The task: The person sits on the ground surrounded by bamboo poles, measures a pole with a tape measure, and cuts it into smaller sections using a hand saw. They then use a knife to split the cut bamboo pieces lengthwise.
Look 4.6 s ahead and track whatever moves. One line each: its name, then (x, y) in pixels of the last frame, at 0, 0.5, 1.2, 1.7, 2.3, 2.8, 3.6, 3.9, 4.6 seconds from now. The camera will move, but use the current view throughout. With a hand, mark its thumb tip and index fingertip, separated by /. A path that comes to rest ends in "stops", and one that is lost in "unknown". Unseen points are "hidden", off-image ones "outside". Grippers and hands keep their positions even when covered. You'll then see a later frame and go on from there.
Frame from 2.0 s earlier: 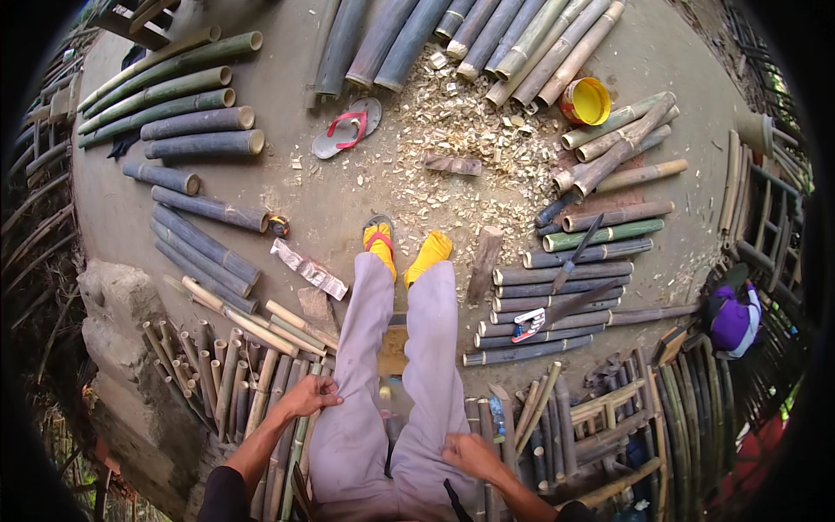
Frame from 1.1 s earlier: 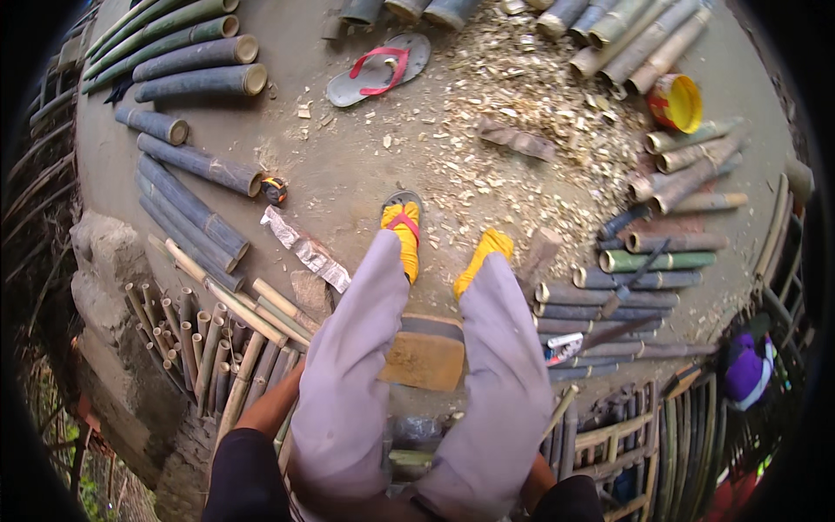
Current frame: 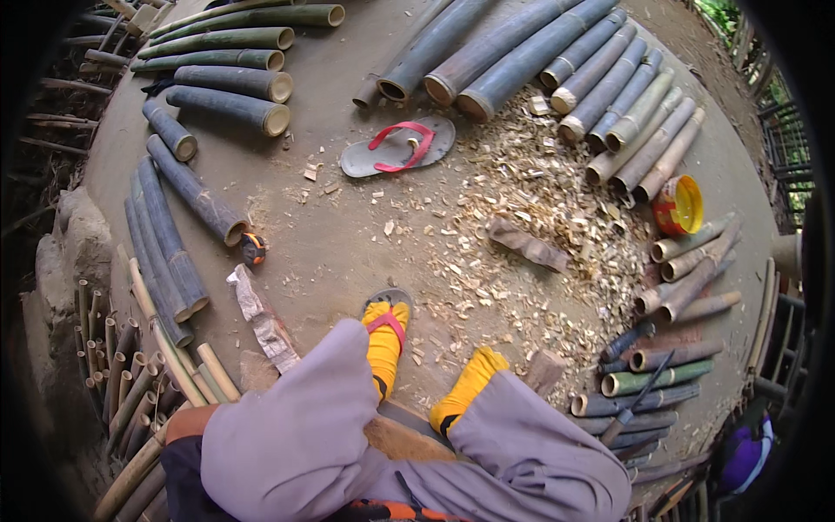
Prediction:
left hand: (406, 489)/(403, 419) (339, 381)/(340, 359) (364, 360)/(365, 354) (307, 318)/(303, 309) (199, 309)/(180, 320) (202, 309)/(197, 318) (229, 293)/(209, 282) (287, 269)/(272, 250) (355, 299)/(353, 281)
right hand: (487, 374)/(492, 372) (580, 388)/(584, 382) (618, 425)/(630, 389) (635, 415)/(647, 382) (641, 408)/(654, 379) (648, 405)/(657, 380) (640, 412)/(649, 384) (632, 418)/(645, 387) (514, 233)/(516, 220)

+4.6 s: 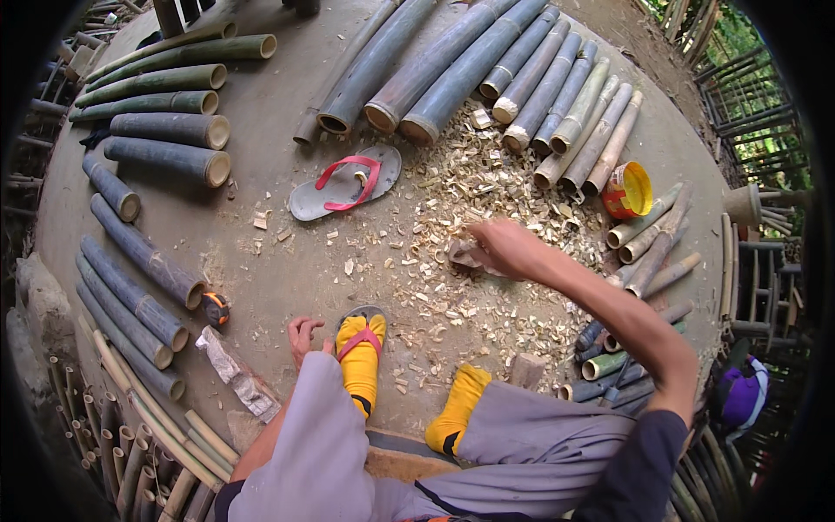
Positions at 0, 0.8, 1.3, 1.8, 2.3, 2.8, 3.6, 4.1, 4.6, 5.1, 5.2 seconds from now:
thick purplish bamboo pole: (437, 60) (437, 60) (436, 46) (434, 47) (431, 48) (374, 105) (351, 148) (370, 149) (394, 167) (553, 237) (583, 251)
blue-grey bamboo section: (120, 313) (120, 313) (120, 313) (120, 313) (120, 313) (120, 313) (124, 314) (132, 326) stops
left hand: (324, 343)/(318, 326) (299, 351)/(295, 337) (309, 349)/(304, 336) (300, 341)/(296, 328) (271, 322)/(263, 310) (307, 282)/(311, 275) (166, 334)/(157, 347) (181, 363)/(198, 354) (338, 270)/(360, 264) (462, 213)/(483, 221) (492, 190)/(512, 203)
right hand: (471, 255)/(471, 241) (384, 113)/(380, 93) (392, 118)/(378, 100) (393, 116)/(382, 98) (395, 117)/(391, 108) (369, 206)/(357, 188) (324, 278)/(343, 258) (325, 272)/(384, 235) (350, 314)/(392, 263) (586, 497)/(600, 408) (631, 517)/(649, 435)

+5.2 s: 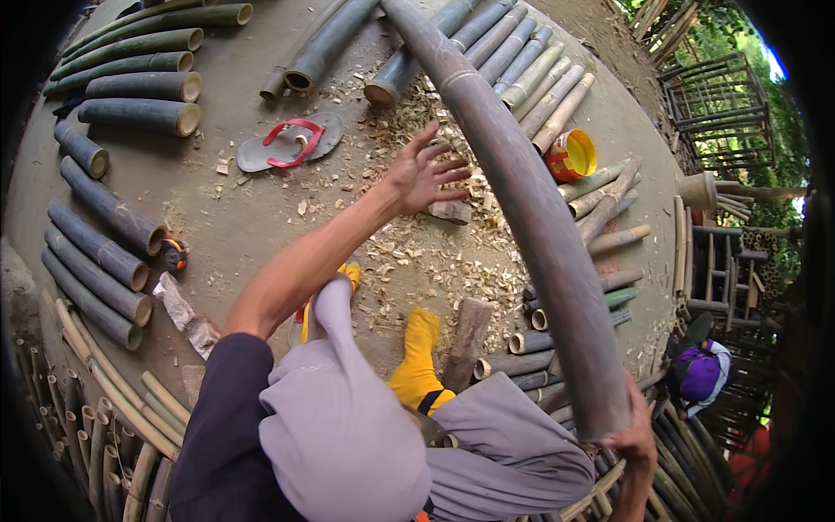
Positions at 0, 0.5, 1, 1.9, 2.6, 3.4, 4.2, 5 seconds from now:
thick purplish bamboo pole: (522, 189) (468, 232) (356, 219) (338, 194) (338, 226) (341, 212) stops
orange and black tape measure: (174, 254) (174, 254) (174, 254) (174, 254) (174, 254) (164, 253) (437, 292) (307, 198)
small notched wooden block: (445, 209) (445, 209) (445, 209) (449, 229) (441, 242) (431, 247) (450, 219) (450, 219)
left hand: (433, 125)/(454, 147) (487, 230)/(495, 222) (297, 158)/(309, 157) (278, 163)/(287, 163) (306, 211)/(309, 216) (171, 254)/(149, 255) (413, 303)/(412, 279) (312, 210)/(292, 183)
right hand: (607, 441)/(607, 362) (638, 424)/(632, 414) (556, 310)/(547, 305) (434, 244)/(455, 232) (419, 271)/(443, 260) (415, 265)/(428, 271) (438, 301)/(438, 296) (543, 276)/(554, 272)

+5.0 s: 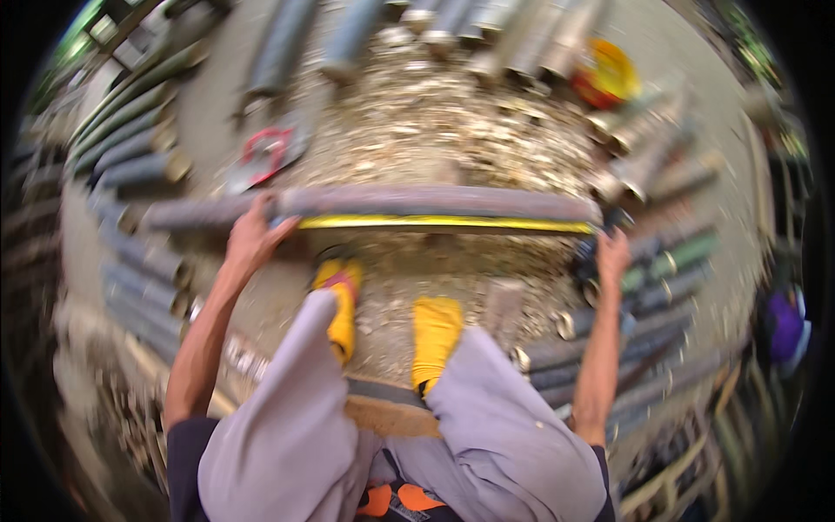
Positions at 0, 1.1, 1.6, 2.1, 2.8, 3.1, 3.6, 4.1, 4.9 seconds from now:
orange and black tape measure: (271, 215) (270, 220) (270, 220) (271, 222) (274, 247) (310, 288) (283, 270) (276, 288) (282, 294)
short knife with black wrapped handle: hidden (356, 203) (336, 204) (333, 198) (557, 284) (589, 347) (582, 358) (575, 372) (575, 372)
short pale brown bamboo piece: (656, 150) (656, 150) (656, 150) (656, 150) (656, 150) (656, 150) (656, 150) (662, 160) (662, 101)
short pale bamboo piece: (626, 167) (626, 167) (626, 167) (626, 167) (626, 167) (626, 167) (626, 167) (637, 176) (670, 139)
left hand: (295, 219)/(273, 196) (296, 217)/(274, 205) (296, 218)/(274, 205) (297, 220)/(275, 206) (292, 240)/(284, 235) (319, 266)/(314, 274) (283, 258)/(282, 268) (287, 287)/(280, 286) (291, 275)/(269, 248)
right hand: (602, 232)/(616, 226) (370, 213)/(386, 201) (353, 215)/(368, 201) (349, 206)/(365, 193) (547, 283)/(577, 250) (568, 354)/(600, 336) (561, 361)/(582, 350) (627, 192)/(640, 218) (521, 269)/(539, 257)

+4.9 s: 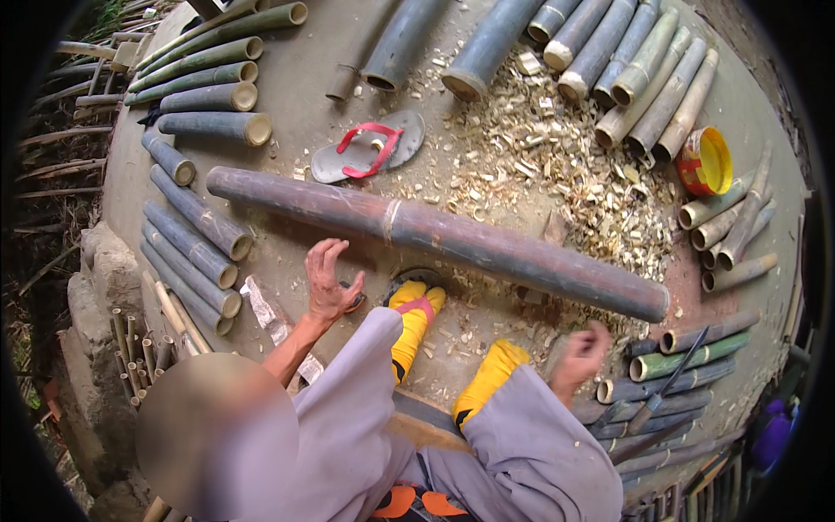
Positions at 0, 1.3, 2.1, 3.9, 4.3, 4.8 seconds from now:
thick purplish bamboo pole: (437, 234) (533, 229) (530, 210) (529, 219) stops
hand saw with white handle: (618, 461) (618, 461) (618, 450) (538, 392) (549, 351) (538, 355)
left hand: (363, 280)/(348, 248) (506, 274)/(528, 225) (491, 260)/(512, 214) (550, 253)/(539, 216) (551, 257)/(539, 221) (548, 262)/(541, 219)
right hand: (586, 332)/(604, 325) (556, 384)/(570, 373) (545, 471)/(567, 465) (491, 449)/(521, 441) (499, 428)/(522, 417) (495, 428)/(510, 420)

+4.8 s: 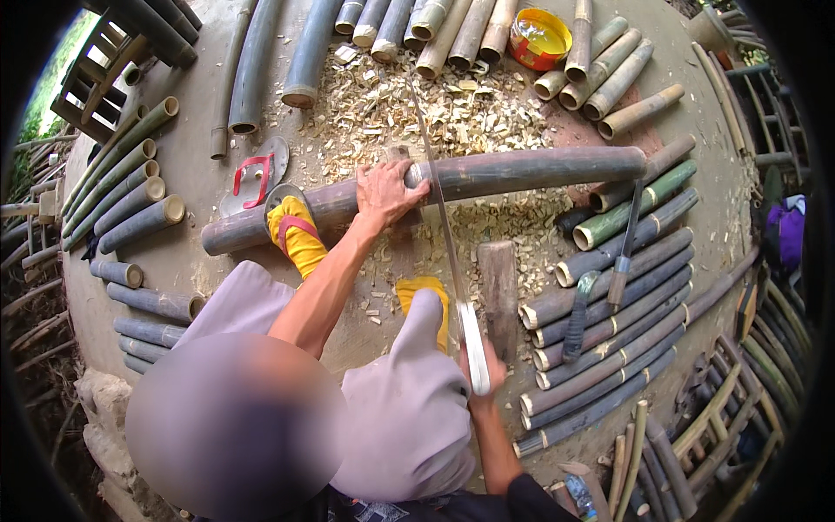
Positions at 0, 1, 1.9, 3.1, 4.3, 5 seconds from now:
thick purplish bamboo pole: (424, 181) (431, 166) (423, 167) (416, 164) (421, 164) (421, 158)
hand saw with white handle: (453, 261) (447, 204) (445, 247) (456, 298) (433, 162) (420, 169)
left hand: (430, 188)/(409, 160) (406, 196)/(408, 152) (406, 193)/(406, 152) (406, 188)/(402, 150) (410, 184)/(407, 150) (416, 183)/(411, 147)
right hand: (465, 354)/(474, 338) (450, 273)/(462, 244) (453, 327)/(459, 314) (466, 390)/(474, 375) (437, 253)/(453, 226) (450, 279)/(456, 212)

